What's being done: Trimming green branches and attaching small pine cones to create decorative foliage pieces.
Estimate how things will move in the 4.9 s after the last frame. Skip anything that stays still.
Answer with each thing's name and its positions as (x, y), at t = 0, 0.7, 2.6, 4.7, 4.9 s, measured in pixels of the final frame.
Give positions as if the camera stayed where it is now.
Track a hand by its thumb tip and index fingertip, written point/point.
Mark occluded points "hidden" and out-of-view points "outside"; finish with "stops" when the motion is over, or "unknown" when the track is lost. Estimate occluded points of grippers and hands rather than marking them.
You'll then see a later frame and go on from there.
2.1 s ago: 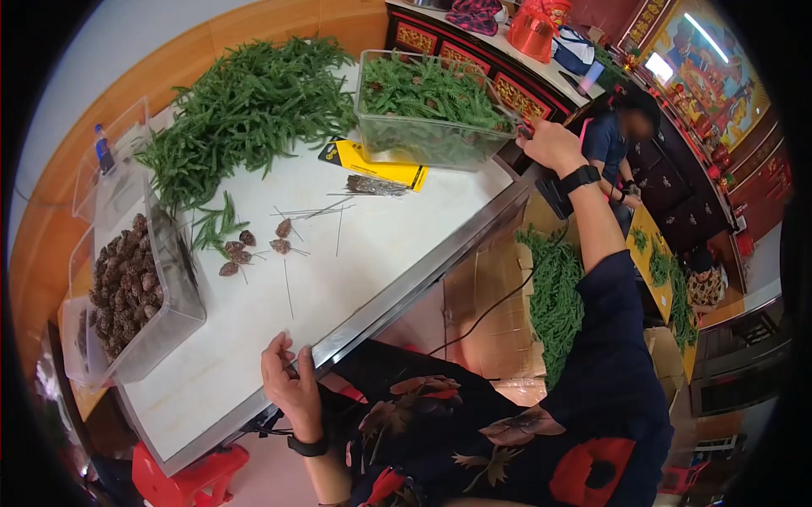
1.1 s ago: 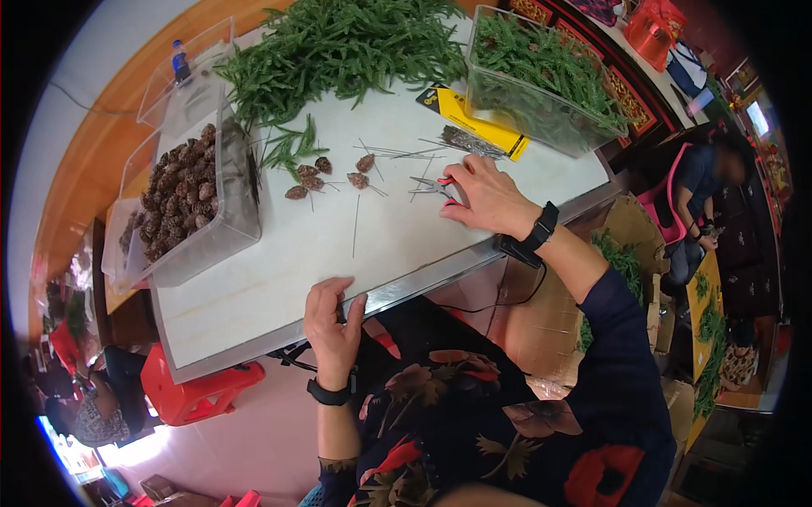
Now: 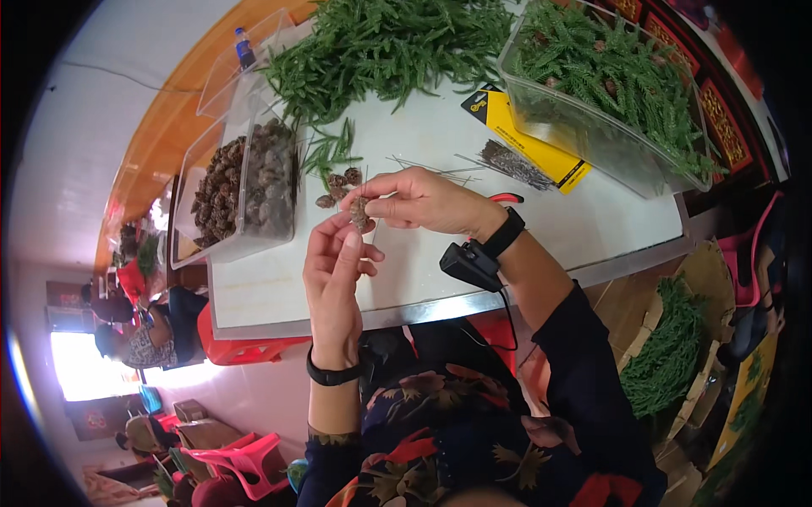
small wired pine cone: (359, 213) (359, 241) (366, 269) (346, 273) (369, 244)
left hand: (356, 233)/(352, 214) (347, 247)/(356, 244) (358, 277)/(358, 277) (335, 278)/(345, 278) (345, 246)/(366, 252)
right hand: (369, 211)/(347, 206) (365, 223)/(356, 221) (397, 370)/(429, 359) (385, 257)/(377, 244) (371, 239)/(355, 230)

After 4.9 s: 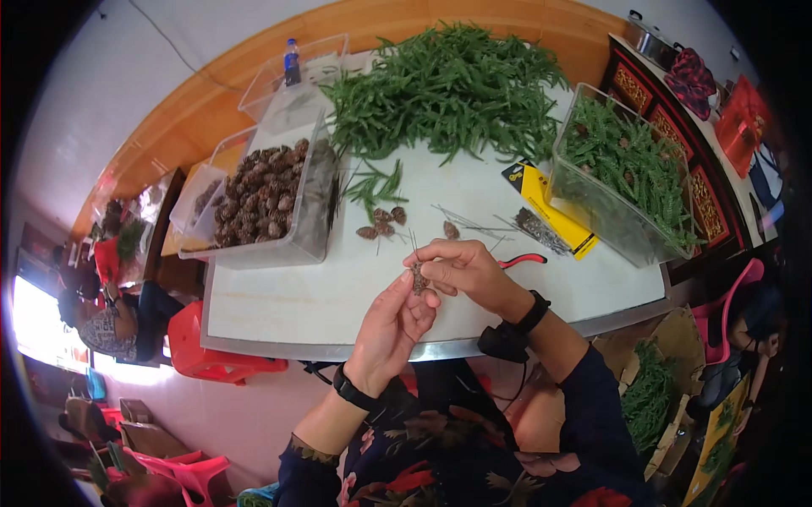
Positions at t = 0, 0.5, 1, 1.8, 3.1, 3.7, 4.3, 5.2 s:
small wired pine cone: (419, 278) (487, 207) (496, 212) (457, 214) (457, 210) (486, 201) (460, 212) (471, 200)
green pine sprig: (376, 188) (376, 188) (381, 189) (392, 191) (427, 223) (410, 200) (418, 208) (425, 200)
left hand: (405, 273)/(423, 282) (426, 198)/(411, 198) (409, 165)/(402, 167) (379, 205)/(392, 190) (418, 225)/(419, 220) (391, 213)/(396, 210) (397, 219)/(403, 218) (412, 223)/(405, 211)
right hand: (428, 272)/(410, 261) (496, 197)/(477, 199) (505, 199)/(488, 200) (464, 199)/(448, 183) (457, 203)/(443, 197) (488, 189)/(475, 176) (445, 212)/(439, 207) (458, 205)/(456, 203)

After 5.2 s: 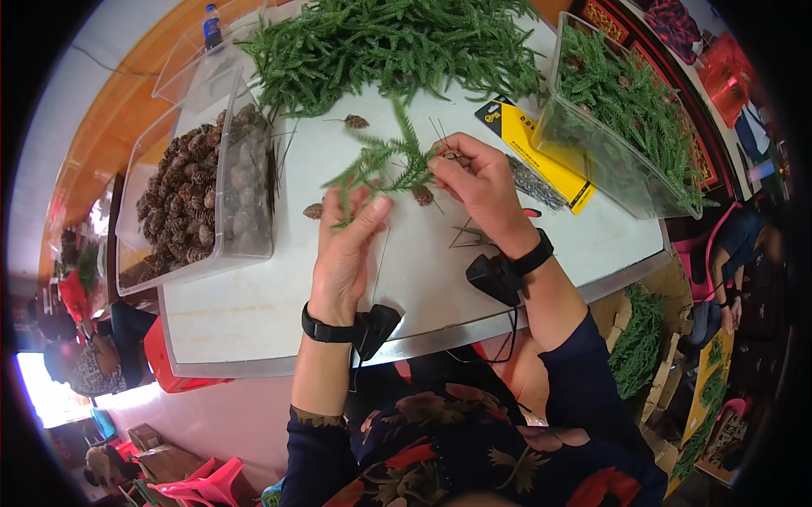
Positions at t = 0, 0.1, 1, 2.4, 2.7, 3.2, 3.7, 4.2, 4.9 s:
small wired pine cone: (448, 156) (455, 162) (432, 188) (416, 198) (410, 199) (417, 204) (393, 209) (392, 221) (383, 237)
green pine sprig: (387, 165) (386, 174) (380, 199) (374, 199) (376, 203) (387, 205) (377, 190) (388, 191) (372, 217)
left hand: (374, 196)/(361, 178) (358, 189)/(331, 169) (371, 196)/(366, 187) (355, 189)/(363, 188) (360, 191)/(370, 190) (379, 195)/(389, 193) (359, 195)/(371, 192) (368, 197)/(369, 193) (369, 226)/(365, 209)
right hand: (432, 164)/(428, 161) (434, 168)/(432, 164) (418, 193)/(409, 184) (410, 205)/(407, 187) (410, 206)/(401, 185) (410, 206)/(406, 182) (393, 222)/(394, 197) (385, 230)/(392, 210) (380, 254)/(403, 242)

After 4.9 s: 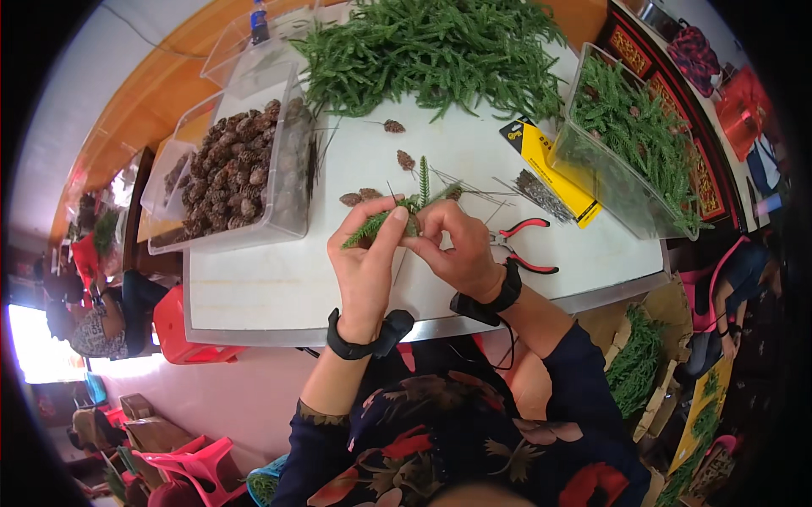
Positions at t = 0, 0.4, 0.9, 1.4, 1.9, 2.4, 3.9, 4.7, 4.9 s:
small wired pine cone: (411, 227) (394, 266) (370, 312) (387, 324) (383, 346) hidden hidden (379, 360) (378, 362)
green pine sprig: (403, 209) (383, 252) (370, 300) (388, 321) (392, 347) (383, 336) (386, 346) (397, 350) (393, 352)
left hand: (401, 215)/(398, 202) (386, 252)/(384, 239) (364, 290)/(364, 279) (378, 302)/(385, 295) (380, 317)/(389, 313) (391, 325)/(390, 318) (384, 334)/(387, 330) stops
right hand: (405, 243)/(427, 233) (391, 277)/(415, 276) (366, 271)/(364, 264) (390, 288)/(381, 284) (399, 304)/(374, 312) (401, 316)/(397, 312) (409, 313)/(393, 302) (446, 318)/(440, 290) (522, 269)/(510, 227)

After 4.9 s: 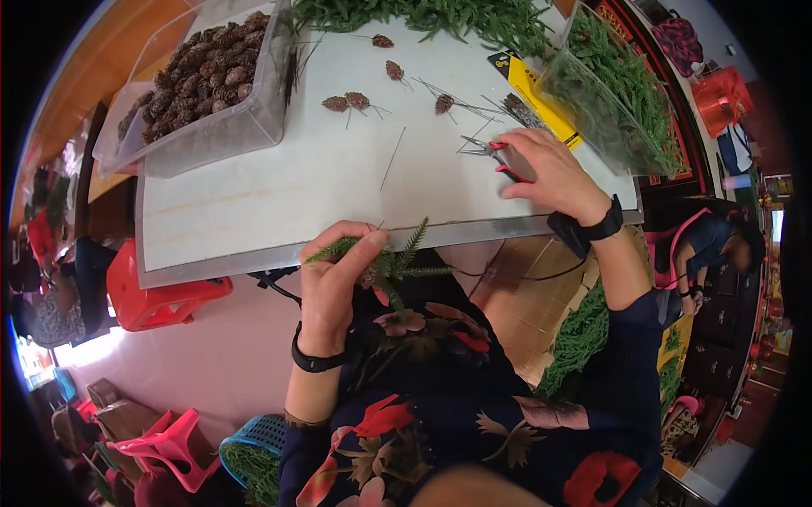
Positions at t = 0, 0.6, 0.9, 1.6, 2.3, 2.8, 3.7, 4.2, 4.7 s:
red-handled needle-nose pliers: (506, 157) (499, 151) (434, 209) (403, 232) (424, 237) (432, 223) (420, 231) (426, 211) (421, 227)
small wired pine cone: (369, 275) (369, 274) (377, 288) (378, 322) (384, 315) (378, 311) (369, 303) (367, 276) (370, 305)
green pine sprig: (387, 261) (383, 252) (396, 270) (412, 307) (417, 300) (370, 248) (403, 291) (378, 258) (400, 286)
left hand: (377, 239)/(380, 233) (369, 241)/(371, 232) (377, 261)/(383, 250) (377, 286)/(393, 282) (391, 278)/(402, 291) (379, 238)/(377, 239) (373, 257)/(381, 255) (367, 236)/(371, 230) (374, 257)/(381, 255)
right hand: (512, 184)/(502, 141) (506, 170)/(497, 147) (454, 213)/(430, 195) (424, 217)/(391, 211) (440, 228)/(422, 221) (457, 238)/(451, 220) (437, 231)/(418, 214) (445, 231)/(433, 206) (440, 216)/(419, 203)

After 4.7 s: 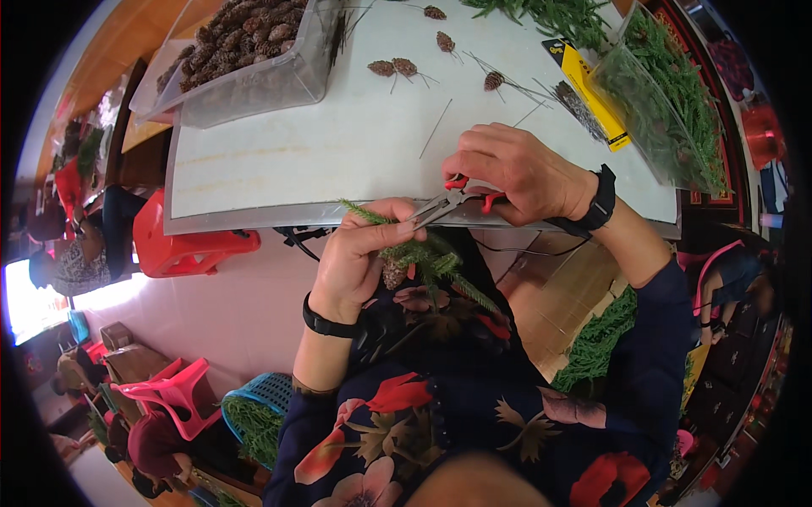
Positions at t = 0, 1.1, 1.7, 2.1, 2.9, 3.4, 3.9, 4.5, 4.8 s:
red-handled needle-nose pliers: (457, 196) (468, 182) (468, 197) (466, 199) (484, 170) (467, 196) (465, 190) (470, 196) (469, 197)
small wired pine cone: (393, 273) (406, 246) hidden hidden hidden hidden hidden hidden hidden
green pine sprig: (426, 257) (418, 226) (413, 222) (415, 222) (419, 219) stops
left hand: (404, 224)/(412, 223) (408, 204)/(411, 199) (408, 205)/(410, 195) (410, 204)/(411, 194) (420, 213)/(413, 190) unknown
right hand: (478, 192)/(457, 175) (480, 210)/(492, 192) (480, 224)/(491, 202) (475, 224)/(486, 205) (500, 200)/(508, 179) (476, 221)/(487, 203) (474, 214)/(479, 193) (478, 221)/(487, 202) (479, 221)/(488, 203)

